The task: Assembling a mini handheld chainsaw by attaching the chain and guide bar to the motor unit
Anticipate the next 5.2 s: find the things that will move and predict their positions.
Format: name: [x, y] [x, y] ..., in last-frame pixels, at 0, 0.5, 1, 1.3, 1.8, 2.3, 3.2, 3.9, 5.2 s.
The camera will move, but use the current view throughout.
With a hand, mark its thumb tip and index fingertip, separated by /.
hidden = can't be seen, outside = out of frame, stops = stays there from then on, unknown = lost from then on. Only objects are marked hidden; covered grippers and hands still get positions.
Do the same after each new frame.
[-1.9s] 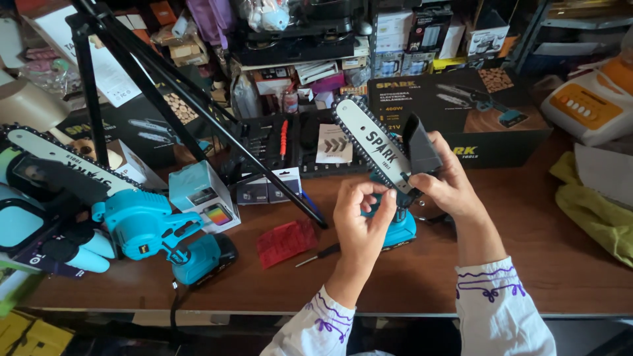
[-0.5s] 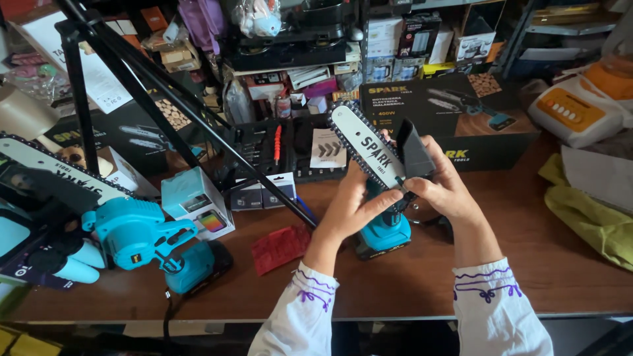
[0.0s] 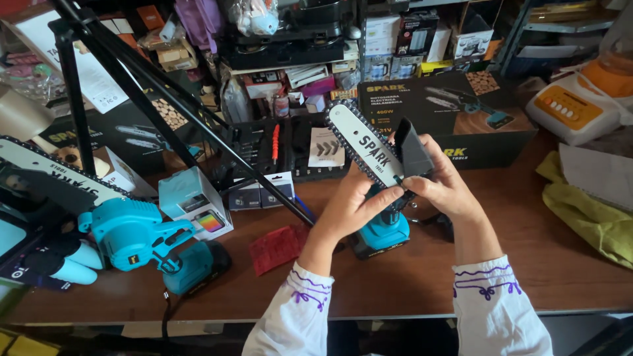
white guide bar with chain: [366, 145] [362, 147] [361, 150] [359, 150] [351, 154] stops
left hand: [402, 191]/[405, 172] [403, 185]/[404, 170] [400, 189]/[395, 175] [402, 190]/[395, 173] [396, 194]/[392, 173] [401, 193]/[394, 174] [400, 193]/[395, 172] [400, 190]/[392, 177] [396, 193]/[393, 170]
right hand: [400, 176]/[400, 149] [403, 179]/[401, 151] [421, 186]/[417, 142] [399, 213]/[410, 211] [402, 211]/[403, 218] [402, 211]/[403, 217] [410, 207]/[410, 216] [416, 207]/[418, 205] [414, 202]/[421, 203]

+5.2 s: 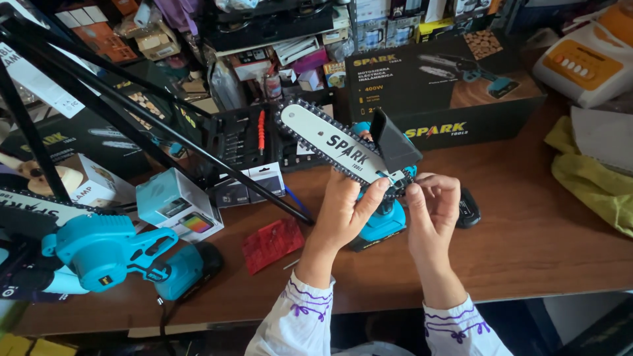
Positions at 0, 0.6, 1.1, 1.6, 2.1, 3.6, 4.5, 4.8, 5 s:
right hand: [410, 187]/[418, 187] [405, 195]/[417, 188] [404, 194]/[402, 198] [405, 195]/[400, 199] [401, 201]/[399, 202] [404, 198]/[399, 200] [408, 192]/[404, 196] [408, 193]/[415, 187] [406, 193]/[416, 183]

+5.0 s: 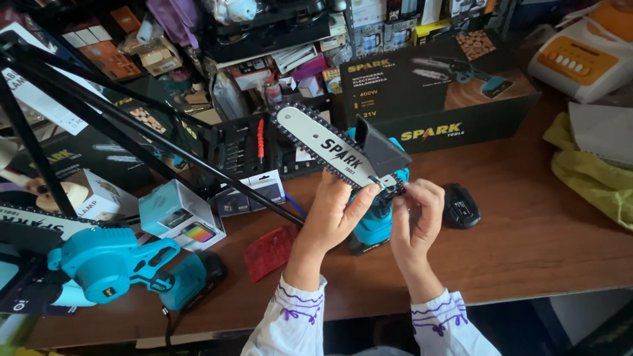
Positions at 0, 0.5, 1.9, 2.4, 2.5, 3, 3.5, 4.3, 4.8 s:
left hand: [376, 190]/[371, 167] [370, 194]/[367, 170] [368, 198]/[368, 174] [372, 196]/[369, 180] [371, 197]/[370, 178] [374, 196]/[371, 179] [376, 198]/[370, 178] [373, 199]/[369, 169] [375, 199]/[370, 168]
right hand: [398, 197]/[407, 186] [399, 197]/[399, 191] [401, 195]/[402, 198] [399, 196]/[400, 199] [401, 196]/[401, 200] [398, 203]/[402, 201] [402, 197]/[399, 201] [397, 202]/[398, 206] [401, 200]/[402, 202]

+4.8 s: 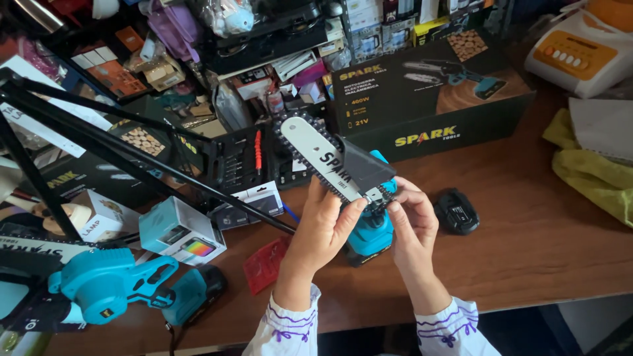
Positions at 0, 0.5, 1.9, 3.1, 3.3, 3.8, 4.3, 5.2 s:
white guide bar with chain: [322, 159] [322, 160] [321, 157] [319, 161] [318, 161] [322, 157] [324, 153] [330, 145]
right hand: [392, 201]/[394, 204] [393, 202]/[394, 203] [392, 201]/[392, 195] [392, 197]/[394, 178] [384, 207]/[392, 172] [378, 206]/[393, 172] [390, 210]/[394, 160] [380, 185]/[381, 146]

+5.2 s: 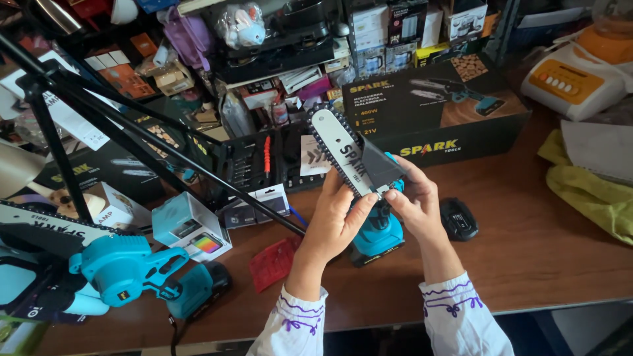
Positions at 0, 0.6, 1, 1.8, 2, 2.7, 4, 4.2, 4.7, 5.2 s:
teal mini chainsaw motor unit: [379, 219] [378, 219] [379, 219] [379, 219] [380, 221] [374, 223] [360, 232] [358, 233] [362, 233] [366, 232]
white guide bar with chain: [343, 151] [341, 149] [341, 150] [342, 149] [345, 149] [338, 147] [340, 143] [340, 142] [336, 141] [337, 138]
black plastic side cover: [458, 220] [458, 220] [458, 220] [458, 220] [458, 220] [464, 224] [383, 223] [379, 216] [377, 209] [380, 207]
left hand: [376, 197]/[373, 177] [373, 195]/[373, 175] [371, 196]/[373, 174] [369, 193]/[370, 175] [373, 195]/[369, 184] [365, 198]/[367, 181] stops
right hand: [388, 192]/[390, 155] [380, 195]/[388, 157] [379, 195]/[389, 156] [414, 197]/[416, 164] [483, 202]/[496, 185] [454, 238]/[480, 202] [365, 235]/[419, 207] [363, 226]/[411, 200] [362, 221]/[406, 193] [361, 220]/[410, 191]

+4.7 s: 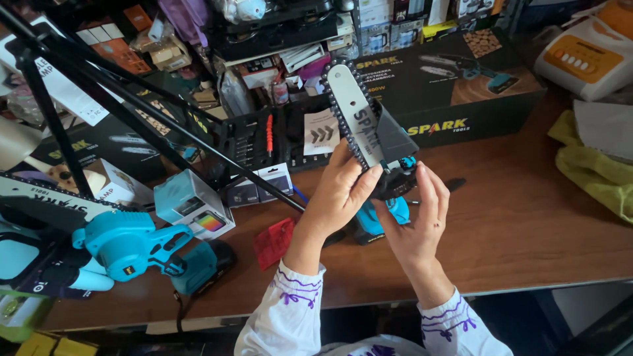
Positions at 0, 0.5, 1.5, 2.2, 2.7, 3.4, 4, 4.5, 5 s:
teal mini chainsaw motor unit: [380, 207] [384, 206] [395, 204] [390, 206] [389, 206] [388, 207] [387, 204] [386, 205] [379, 208]

